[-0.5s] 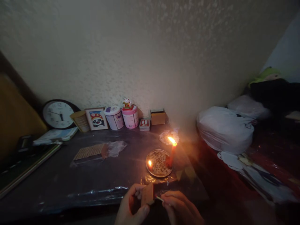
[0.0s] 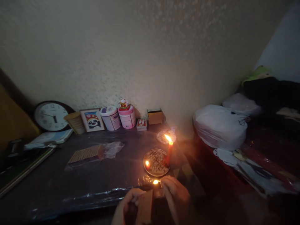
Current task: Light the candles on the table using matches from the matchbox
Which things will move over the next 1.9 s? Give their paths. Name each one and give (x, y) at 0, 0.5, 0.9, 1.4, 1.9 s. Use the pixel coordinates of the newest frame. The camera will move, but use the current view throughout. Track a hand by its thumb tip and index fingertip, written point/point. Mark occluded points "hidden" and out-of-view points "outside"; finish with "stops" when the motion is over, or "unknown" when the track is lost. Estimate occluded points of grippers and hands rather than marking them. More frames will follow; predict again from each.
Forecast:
brown matchbox: (133, 186) (121, 179) (121, 177) (119, 175) (125, 175)
wooden matchstick: (159, 182) (165, 175) (165, 176) (162, 177) (157, 181)
right hand: (163, 187)/(161, 186) (172, 171)/(169, 181) (170, 172)/(168, 177) (167, 172)/(164, 176) (162, 177)/(159, 181)

